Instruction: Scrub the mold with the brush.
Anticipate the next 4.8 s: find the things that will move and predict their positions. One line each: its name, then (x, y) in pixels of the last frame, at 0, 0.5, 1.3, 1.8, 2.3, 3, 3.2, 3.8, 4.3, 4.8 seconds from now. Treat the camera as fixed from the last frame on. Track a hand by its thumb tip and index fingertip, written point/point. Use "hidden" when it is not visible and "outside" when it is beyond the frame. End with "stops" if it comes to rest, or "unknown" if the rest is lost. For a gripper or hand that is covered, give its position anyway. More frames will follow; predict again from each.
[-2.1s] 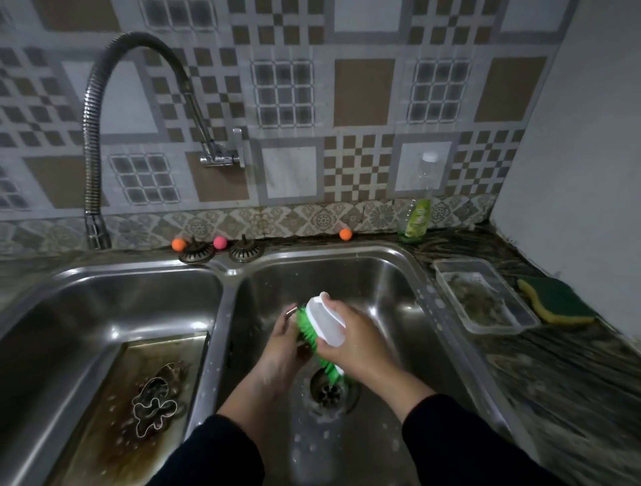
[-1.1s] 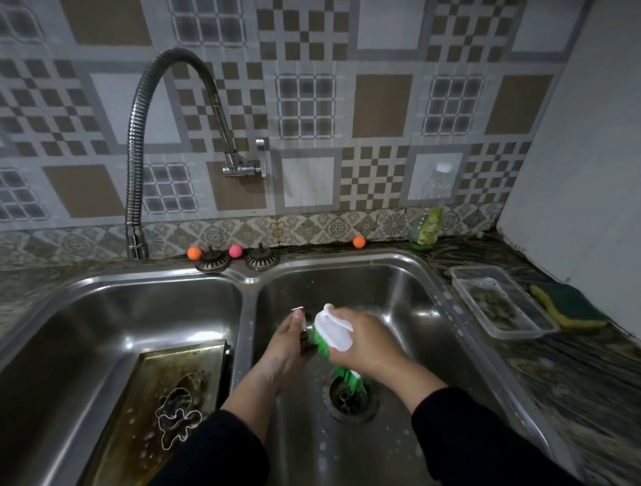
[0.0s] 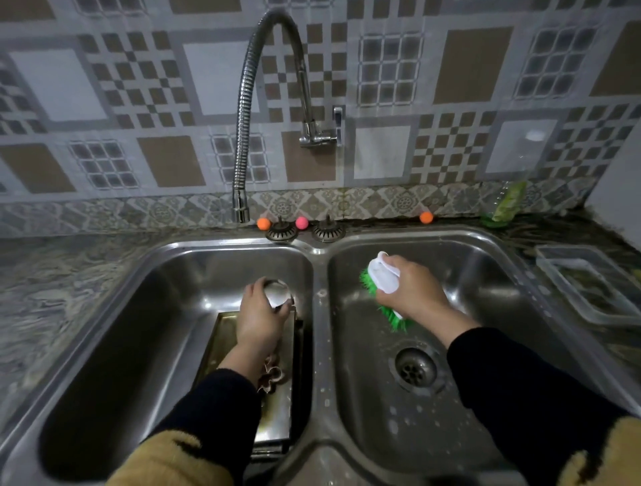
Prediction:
white scrub brush with green bristles: (385, 287) (405, 294) (582, 268) (562, 281) (560, 281) (474, 281) (432, 311) (417, 312) (429, 314) (433, 315)
round metal cookie mold: (276, 295) (263, 338) (262, 346) stops
flower-shaped metal cookie mold: hidden (390, 303) (390, 303) (391, 295) (412, 321) (427, 295) (414, 299) (393, 312) (408, 320) (396, 303)
left hand: (290, 300)/(270, 279) (278, 329)/(255, 309) (392, 306)/(383, 293) (400, 296)/(397, 301) (420, 331)/(410, 311) (432, 294)/(429, 285) (421, 303)/(421, 289) (396, 318)/(408, 301) (415, 327)/(411, 300) (408, 306)/(400, 297)
right hand: (376, 292)/(381, 252) (396, 303)/(400, 263) (579, 261)/(594, 230) (563, 278)/(571, 243) (562, 277)/(572, 243) (488, 286)/(485, 243) (439, 311)/(440, 274) (420, 311)/(424, 272) (424, 309)/(438, 276) (427, 306)/(441, 274)

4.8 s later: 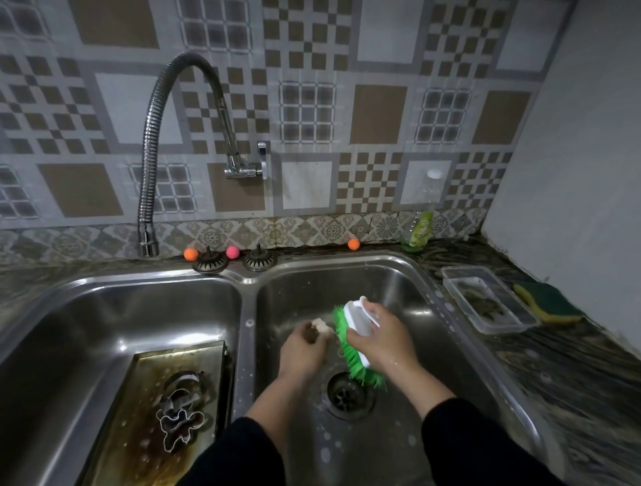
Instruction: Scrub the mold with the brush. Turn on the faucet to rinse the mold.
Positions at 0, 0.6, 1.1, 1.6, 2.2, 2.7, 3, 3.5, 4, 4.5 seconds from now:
white scrub brush with green bristles: (359, 338) (358, 340) (401, 340) (402, 341) (490, 356) (535, 375) (558, 376) (558, 376) hidden hidden
flower-shaped metal cookie mold: (320, 329) (327, 334) (366, 342) (397, 352) (444, 358) (466, 373) (418, 371) (207, 432) (139, 451) (136, 458)
left hand: (331, 331)/(325, 323) (332, 316)/(357, 328) (360, 327)/(377, 331) (393, 338)/(405, 338) (460, 362)/(434, 340) (479, 379)/(452, 344) (430, 381)/(411, 349) (228, 437)/(208, 413) (150, 454)/(143, 443) (107, 225)/(123, 207)
right hand: (346, 330)/(359, 298) (344, 335)/(366, 298) (398, 353)/(402, 310) (418, 367)/(408, 314) (508, 373)/(507, 323) (553, 386)/(563, 346) (482, 380)/(472, 355) (263, 415)/(256, 379) (194, 437)/(193, 406) (211, 353)/(207, 338)

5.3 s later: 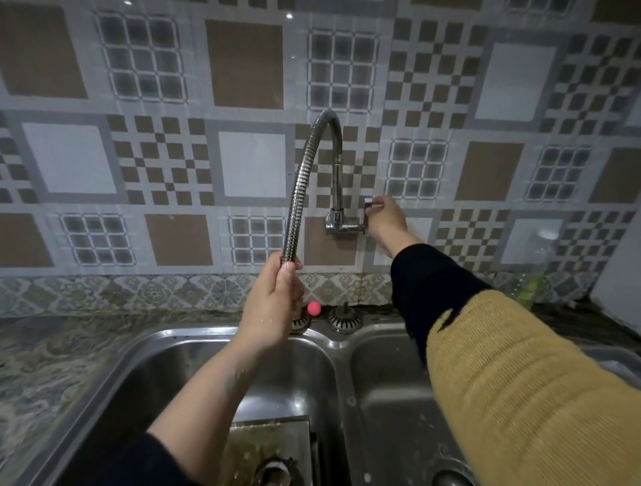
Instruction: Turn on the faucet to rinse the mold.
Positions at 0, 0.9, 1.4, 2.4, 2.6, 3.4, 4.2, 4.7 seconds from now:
small metal cookie mold: hidden hidden (263, 471) (287, 466) (288, 475) (280, 456) (471, 446) (472, 437)
flexible chrome faucet spout: (309, 155) (297, 223) stops
chrome faucet lever handle: (369, 213) (362, 229) stops
left hand: (286, 259)/(303, 269) (278, 388)/(284, 380) (247, 481)/(248, 462) (273, 449)/(292, 448) (282, 447)/(289, 451) (268, 443)/(280, 435) (377, 444)/(352, 397) (372, 441)/(352, 394)
right hand: (372, 208)/(368, 202) (295, 441)/(287, 430) (270, 474)/(265, 478) (308, 459)/(291, 480) (297, 447)/(284, 471) (264, 478)/(270, 452) (461, 460)/(467, 442) (463, 447)/(472, 413)

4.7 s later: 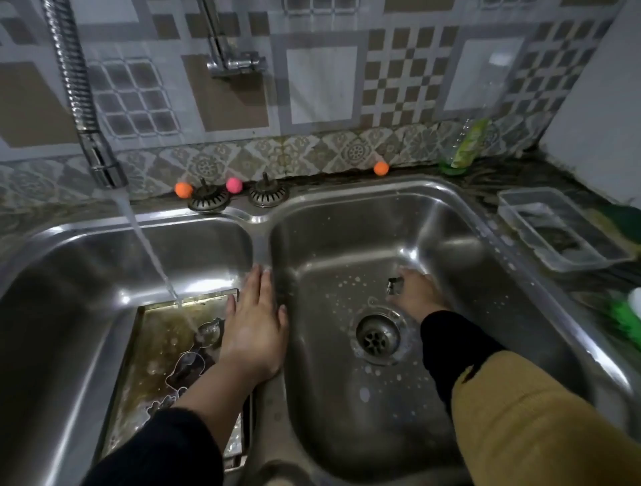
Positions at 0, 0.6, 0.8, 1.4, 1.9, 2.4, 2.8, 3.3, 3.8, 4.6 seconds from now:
small curved metal cookie mold: (209, 334) (201, 332) (202, 338) (198, 320) (208, 320) (196, 323) (189, 320) (199, 297) (395, 300) (409, 291)
left hand: (282, 299)/(263, 261) (203, 364)/(206, 332) (195, 377)/(185, 340) (178, 315)/(194, 311) (176, 318)/(194, 316) (164, 301)/(191, 298) (153, 308)/(183, 298) (160, 287)/(185, 276) (292, 301)/(261, 267) (290, 295)/(265, 262)
right hand: (386, 296)/(399, 268) (209, 332)/(195, 323) (225, 352)/(204, 340) (201, 310)/(199, 320) (187, 325)/(199, 303) (192, 307)/(185, 329) (190, 328)/(189, 329) (187, 326)/(185, 283) (383, 320)/(386, 300) (396, 307)/(403, 287)

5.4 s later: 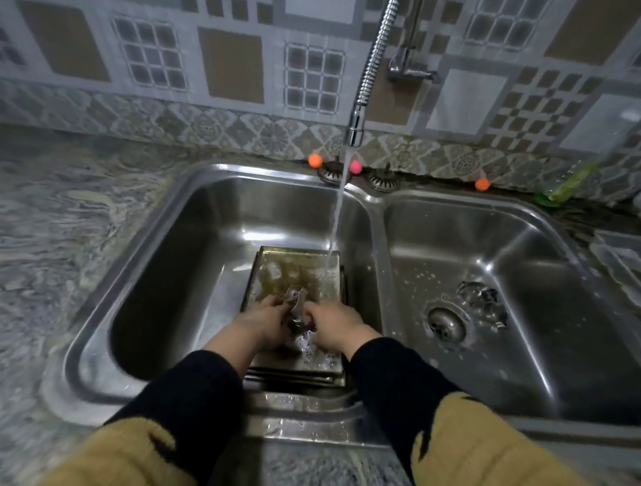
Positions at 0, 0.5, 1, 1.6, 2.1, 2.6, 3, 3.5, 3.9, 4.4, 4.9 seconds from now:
round metal cookie mold: hidden hidden hidden hidden hidden (279, 295) (279, 295) (279, 295) (279, 294) (279, 294) (312, 274)
gingerbread-man metal cookie mold: (296, 313) (299, 302) (324, 266) (317, 269) (337, 260) (492, 299) (503, 318) (504, 320) stops
left hand: (292, 331)/(293, 302) (291, 291)/(287, 300) (320, 246)/(324, 256) (309, 257)/(326, 264) (323, 251)/(336, 257) (403, 281)/(381, 249) (406, 280)/(387, 244) (408, 280)/(388, 246) (331, 292)/(335, 280) (283, 329)/(279, 313) (309, 260)/(309, 264)
right hand: (317, 332)/(305, 320) (311, 294)/(318, 305) (331, 263)/(320, 271) (318, 256)/(326, 275) (334, 273)/(333, 247) (472, 315)/(479, 303) (507, 322)/(511, 324) (486, 328)/(498, 314) (374, 288)/(375, 260) (302, 317)/(280, 302) (319, 267)/(309, 270)

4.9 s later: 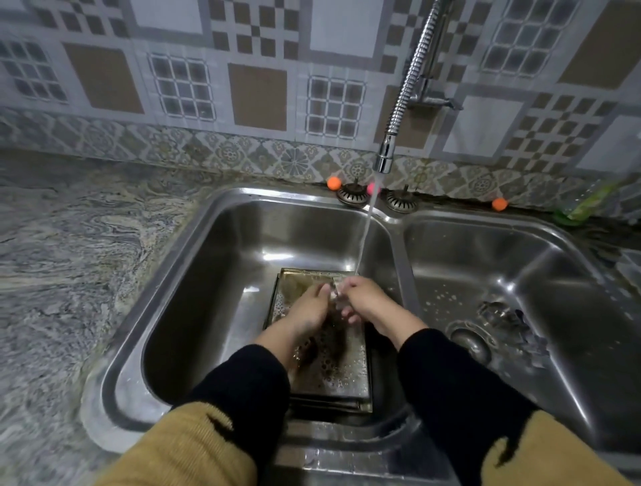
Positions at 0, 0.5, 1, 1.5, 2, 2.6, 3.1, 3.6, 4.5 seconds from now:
round metal cookie mold: (335, 296) (350, 296) (345, 292) (394, 279) (524, 327) (528, 323) hidden hidden hidden
flower-shaped metal cookie mold: (304, 343) (304, 343) (304, 343) (304, 343) (304, 343) (304, 343) (304, 340) (303, 339) (347, 300)
left hand: (334, 282)/(332, 285) (346, 278)/(346, 278) (337, 278)/(350, 283) (377, 270)/(390, 261) (434, 299)/(411, 263) (427, 295)/(413, 260) (385, 310)/(382, 284) (304, 352)/(297, 323) (340, 297)/(350, 290)
right hand: (343, 289)/(334, 292) (354, 283)/(345, 288) (346, 272)/(343, 282) (404, 291)/(390, 251) (515, 333)/(520, 329) (531, 329)/(532, 308) (418, 296)/(411, 276) (315, 350)/(303, 340) (355, 294)/(350, 299)

